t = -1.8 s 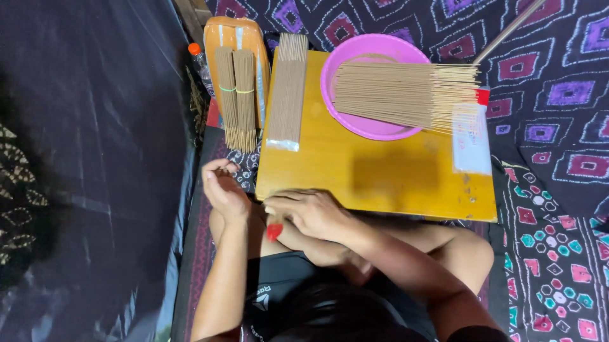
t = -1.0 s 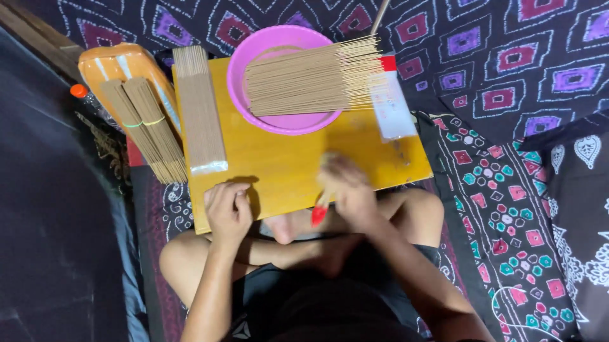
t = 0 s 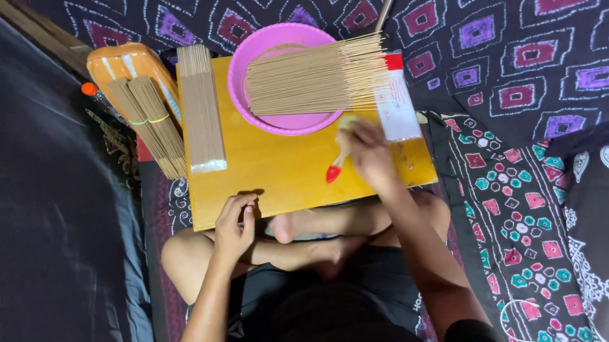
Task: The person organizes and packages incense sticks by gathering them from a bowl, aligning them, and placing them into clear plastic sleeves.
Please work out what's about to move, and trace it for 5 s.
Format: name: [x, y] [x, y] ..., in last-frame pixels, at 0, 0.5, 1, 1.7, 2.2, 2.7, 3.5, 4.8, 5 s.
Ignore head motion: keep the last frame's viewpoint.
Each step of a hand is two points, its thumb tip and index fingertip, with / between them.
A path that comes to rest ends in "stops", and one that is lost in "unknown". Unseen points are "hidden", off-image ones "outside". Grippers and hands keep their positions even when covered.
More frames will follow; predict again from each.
red-tipped wooden paintbrush: [343, 152] [283, 187] [109, 200] [137, 201] [124, 204] [132, 204] stops
left hand: [250, 205]/[258, 193] [253, 206]/[257, 188] [140, 201]/[125, 205] [150, 204]/[141, 210] [153, 213]/[150, 209] [307, 183]/[298, 191] [391, 137]/[391, 128] [388, 133]/[394, 120] [389, 131]/[391, 122]
right hand: [349, 146]/[337, 135] [283, 204]/[279, 194] [296, 181]/[289, 179] [287, 180]/[280, 184] [305, 155]/[296, 133] [361, 158]/[356, 142] [406, 152]/[405, 145] [397, 137]/[394, 125] [396, 134]/[395, 125]

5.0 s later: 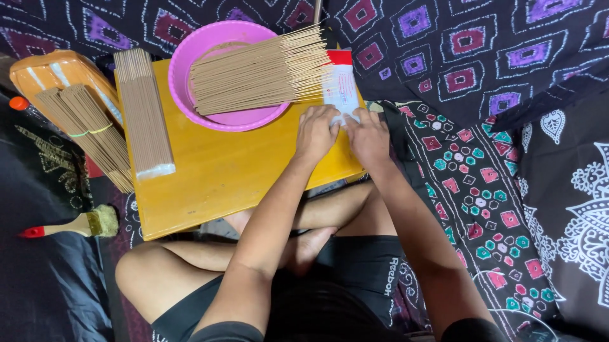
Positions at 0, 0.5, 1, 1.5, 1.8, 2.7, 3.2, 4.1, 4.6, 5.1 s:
red and white labelled packet of sleeves: [341, 91] [338, 98] [336, 132] [328, 131] [329, 130] [329, 128] [330, 127] [363, 175] [375, 151] [346, 132]
left hand: [338, 125]/[339, 116] [333, 135]/[334, 129] [331, 171]/[329, 169] [331, 172]/[331, 164] [330, 172]/[328, 158] [328, 165]/[328, 143] [324, 164]/[329, 144] [348, 185]/[354, 160] [362, 166]/[367, 154] [339, 171]/[344, 147]
right hand: [346, 127]/[344, 119] [341, 135]/[339, 128] [336, 169]/[335, 158] [339, 163]/[338, 156] [337, 160]/[338, 156] [334, 158]/[337, 157] [333, 161]/[334, 151] [393, 189]/[377, 178] [393, 178]/[399, 165] [365, 175]/[365, 174]

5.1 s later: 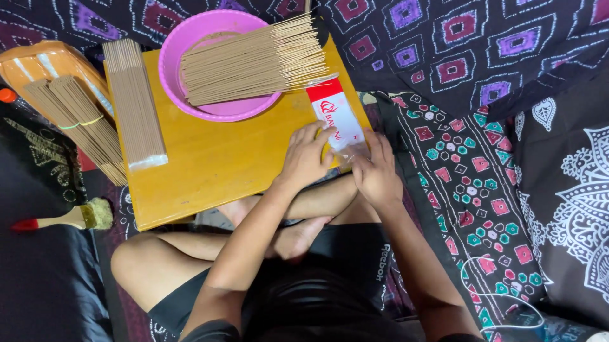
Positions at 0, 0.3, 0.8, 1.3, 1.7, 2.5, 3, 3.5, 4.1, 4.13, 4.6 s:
red and white labelled packet of sleeves: [337, 117] [335, 115] [324, 111] [324, 109] [324, 109] [324, 110] [325, 112] [326, 116] [330, 114] [330, 114] [329, 85]
left hand: [330, 154]/[334, 131] [332, 156]/[335, 142] [321, 151]/[318, 120] [321, 140]/[316, 113] [321, 139]/[317, 115] [322, 139]/[317, 116] [327, 143]/[320, 115] [320, 150]/[321, 117] [327, 153]/[332, 121] [325, 151]/[333, 120] [329, 121]/[329, 93]
right hand: [355, 157]/[355, 156] [353, 148]/[348, 139] [325, 143]/[324, 134] [326, 135]/[326, 134] [325, 137]/[328, 134] [326, 135]/[332, 135] [333, 139]/[330, 138] [337, 158]/[340, 157] [333, 156]/[343, 162] [335, 156]/[343, 164] [445, 162]/[425, 164]

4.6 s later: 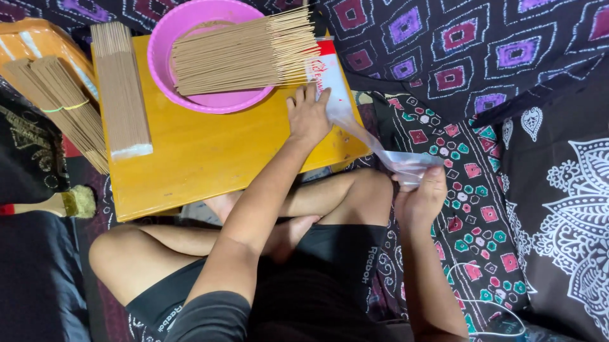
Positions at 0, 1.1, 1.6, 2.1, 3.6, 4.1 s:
red and white labelled packet of sleeves: [328, 84] [312, 72] stops
clear plastic sleeve: [388, 157] [312, 209] [282, 198] [235, 221] [232, 238] [276, 237]
left hand: [326, 121]/[328, 92] [309, 217]/[303, 210] [245, 223]/[242, 226] [186, 187]/[192, 190] [235, 239]/[239, 230] [278, 224]/[275, 224]
right hand: [441, 169]/[422, 170] [328, 184]/[325, 188] [348, 130]/[341, 139] [301, 235]/[293, 227] [263, 216]/[263, 215] [286, 205]/[286, 206]

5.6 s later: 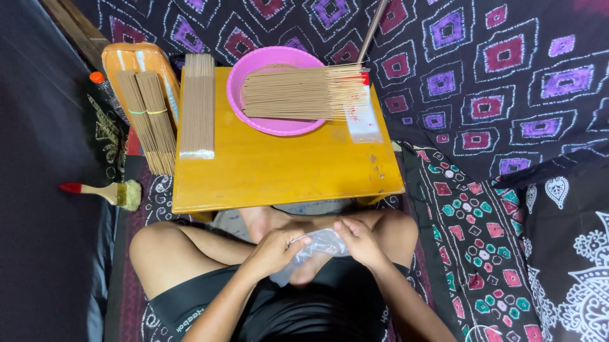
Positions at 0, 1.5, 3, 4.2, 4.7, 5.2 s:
clear plastic sleeve: [312, 247] [310, 232] [317, 222] [331, 190] [345, 186] [355, 195]
left hand: [310, 240]/[295, 252] [299, 233]/[282, 246] [309, 234]/[301, 240] [308, 211]/[302, 205] [321, 216]/[310, 221] [313, 232]/[304, 235]
right hand: [338, 224]/[332, 232] [367, 218]/[355, 202] [324, 208]/[321, 213] [324, 197]/[324, 200] [336, 198]/[337, 202] [369, 177]/[373, 165]

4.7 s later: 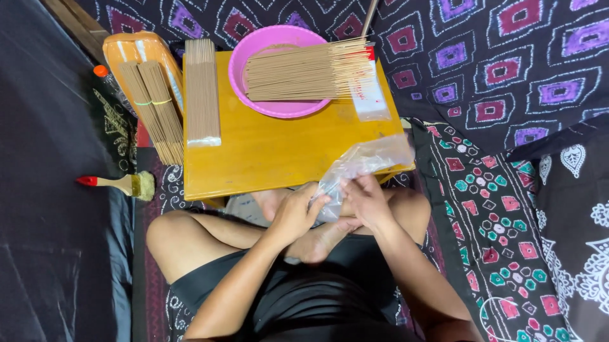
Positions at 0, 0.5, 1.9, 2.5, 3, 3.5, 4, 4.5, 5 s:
clear plastic sleeve: [354, 166] [364, 175] [322, 157] [304, 189] [301, 191] [299, 193] [301, 182] [282, 170] [285, 155]
left hand: [331, 197]/[319, 203] [323, 213]/[314, 218] [259, 169]/[259, 168] [281, 179]/[277, 173] [274, 168]/[272, 182] [281, 170]/[277, 174] [265, 161]/[266, 161] [255, 155]/[256, 157] [221, 141]/[225, 148]
right hand: [345, 180]/[345, 184] [378, 156]/[381, 144] [384, 151]/[388, 133] [305, 180]/[306, 181] [305, 183]/[310, 190] [305, 193]/[313, 198] [318, 182]/[325, 192] [324, 181]/[326, 179] [348, 147]/[353, 157]

